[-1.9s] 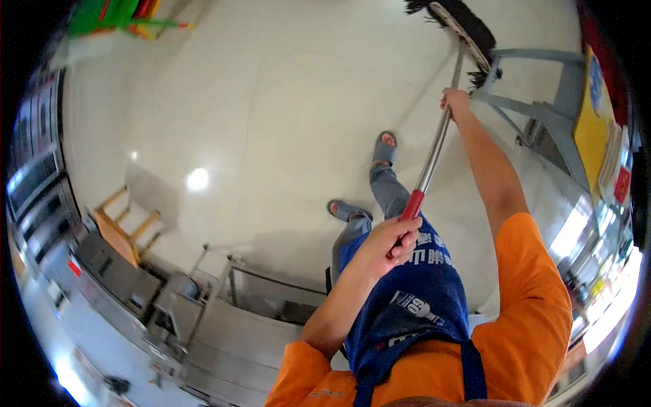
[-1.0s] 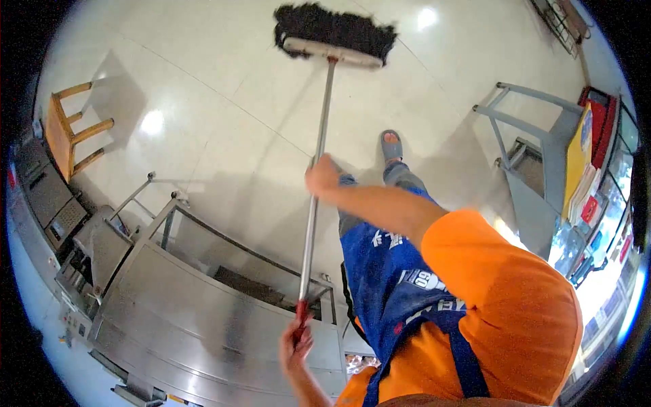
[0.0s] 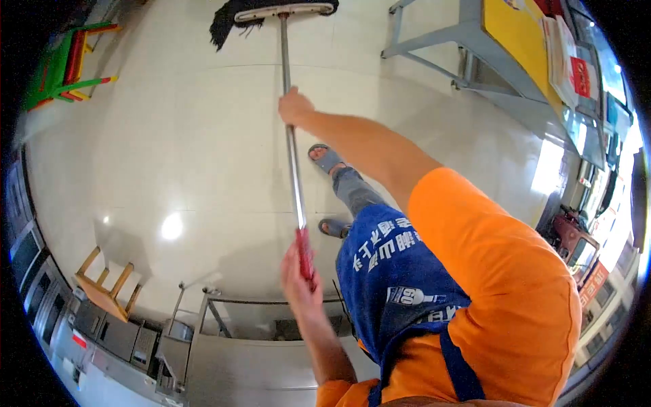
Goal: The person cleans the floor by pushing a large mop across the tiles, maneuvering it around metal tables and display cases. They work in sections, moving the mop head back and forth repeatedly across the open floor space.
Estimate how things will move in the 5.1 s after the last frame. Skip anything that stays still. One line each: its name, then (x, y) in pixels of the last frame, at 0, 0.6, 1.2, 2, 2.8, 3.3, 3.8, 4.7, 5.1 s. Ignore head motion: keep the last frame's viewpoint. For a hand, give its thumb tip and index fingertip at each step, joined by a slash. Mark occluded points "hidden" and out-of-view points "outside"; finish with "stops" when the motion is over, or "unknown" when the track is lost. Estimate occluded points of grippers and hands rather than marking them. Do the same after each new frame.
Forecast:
black string mop with metal handle and red grip: (284, 17) (335, 153) (387, 184) (424, 149) (337, 122) (304, 208) (266, 295) (390, 294) (391, 293)
left hand: (293, 251)/(296, 243) (329, 350)/(335, 346) (282, 368)/(283, 363) (405, 343)/(405, 336) (391, 290)/(395, 284) (388, 361)/(393, 349) (409, 344)/(411, 333) (514, 291)/(520, 286) (518, 283)/(520, 276)
right hand: (283, 105)/(291, 99) (332, 243)/(334, 237) (324, 259)/(326, 263) (395, 231)/(400, 222) (353, 153)/(359, 150) (359, 265)/(365, 254) (340, 297)/(333, 284) (457, 271)/(451, 266) (460, 273)/(457, 267)

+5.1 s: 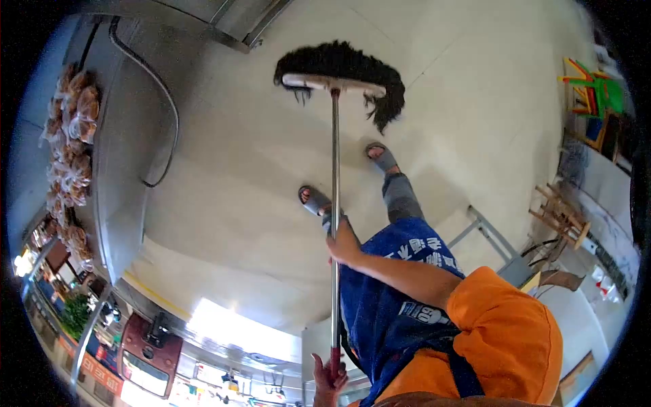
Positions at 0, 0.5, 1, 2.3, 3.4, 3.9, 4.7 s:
black string mop with metal handle and red grip: (335, 92) (309, 51) (360, 92) (345, 91) (240, 185) (167, 165) (208, 199)
left hand: (311, 355)/(342, 353) (378, 281)/(396, 283) (422, 342)/(426, 339) (364, 363)/(366, 359) (280, 383)/(290, 386) (227, 313)/(234, 300) (177, 374)/(176, 374)
right hand: (327, 237)/(337, 231) (359, 84)/(367, 88) (389, 140)/(396, 146) (383, 155)/(385, 159) (277, 308)/(288, 283) (224, 213)/(236, 199) (190, 289)/(193, 291)

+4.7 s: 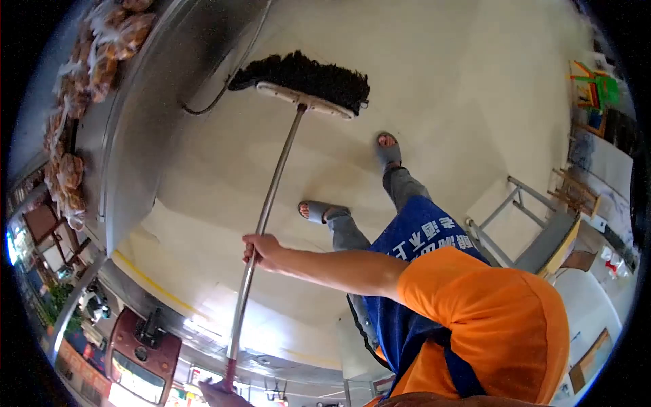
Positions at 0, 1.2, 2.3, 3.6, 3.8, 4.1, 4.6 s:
black string mop with metal handle and red grip: (302, 107) (475, 1) (306, 129) (506, 127) (495, 145) (405, 181) (467, 161)
left hand: (209, 380)/(207, 379) (458, 136)/(453, 140) (290, 382)/(299, 384) (454, 221)/(445, 219) (367, 271)/(356, 269) (262, 382)/(257, 378) (345, 315)/(343, 313)
right hand: (243, 239)/(249, 242) (449, 57)/(451, 68) (291, 270)/(305, 259) (458, 151)/(459, 149) (402, 189)/(408, 186) (303, 280)/(306, 277) (387, 217)/(386, 224)

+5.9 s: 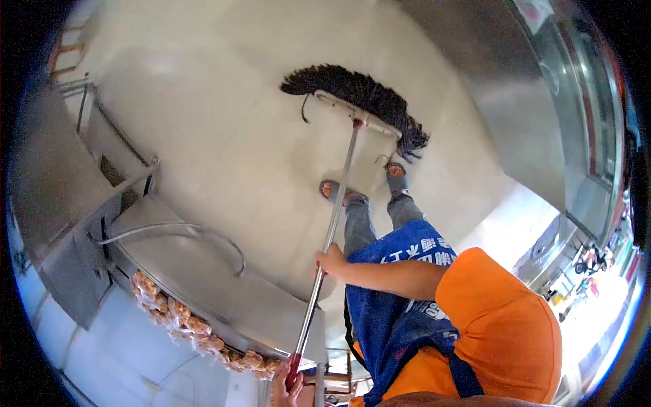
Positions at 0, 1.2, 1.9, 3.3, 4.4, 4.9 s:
black string mop with metal handle and red grip: (357, 122) (404, 19) (510, 168) (253, 176) (479, 233) (501, 234)
left hand: (287, 369)/(295, 368) (429, 235)/(446, 232) (437, 287)/(420, 282) (330, 289)/(341, 282) (351, 363)/(341, 357) (425, 332)/(420, 337)
right hand: (318, 255)/(325, 251) (381, 114)/(384, 118) (439, 202)/(438, 207) (291, 187)/(297, 176) (400, 248)/(399, 251) (445, 248)/(446, 247)

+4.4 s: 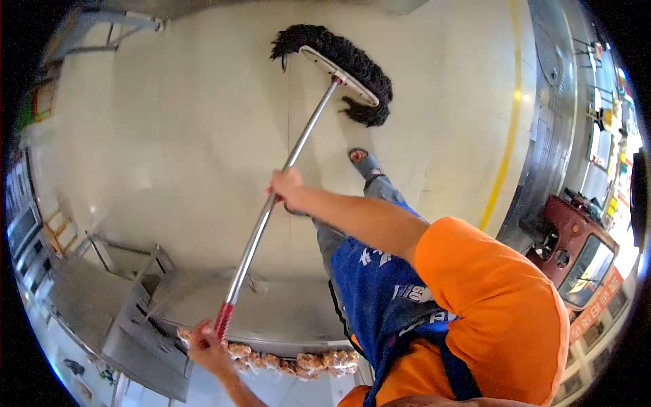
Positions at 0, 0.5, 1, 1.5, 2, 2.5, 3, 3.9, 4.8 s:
black string mop with metal handle and red grip: (338, 79) (387, 52) (370, 177) (412, 74) (304, 160) (202, 261) (274, 282) (288, 330) (332, 291)
left hand: (205, 326)/(207, 322) (390, 258)/(393, 268) (327, 381)/(336, 377) (402, 287)/(413, 280) (371, 371)/(382, 360) (338, 316)/(341, 310) (418, 315)/(424, 314) (391, 328)/(390, 320) (445, 364)/(449, 358)
right hand: (274, 174)/(274, 179) (382, 132)/(384, 131) (347, 267)/(350, 266) (402, 146)/(407, 147) (345, 258)/(361, 241) (263, 254)/(255, 240) (362, 286)/(358, 275) (333, 299)/(336, 295) (412, 319)/(414, 318)

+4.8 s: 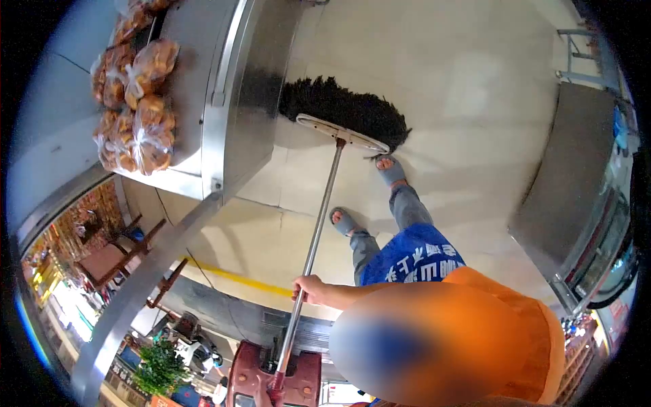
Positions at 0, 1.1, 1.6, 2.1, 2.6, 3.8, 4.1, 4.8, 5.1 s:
black string mop with metal handle and red grip: (341, 141) outside (358, 20) (312, 147) (304, 238) (413, 209) (509, 213) (492, 223) (396, 225)
left hand: (266, 377)/(280, 376) (433, 114)/(432, 116) (415, 230)/(416, 228) (393, 329)/(395, 325) (399, 390)/(402, 390) (294, 388)/(293, 390) (406, 336)/(393, 335) (399, 321)/(398, 305) (254, 366)/(250, 360)
right hand: (294, 280)/(297, 283) (399, 44)/(411, 54) (384, 112)/(403, 119) (349, 182)/(367, 182) (360, 291)/(367, 280) (354, 261)/(354, 263) (444, 215)/(443, 216) (452, 221)/(448, 221) (318, 252)/(325, 251)

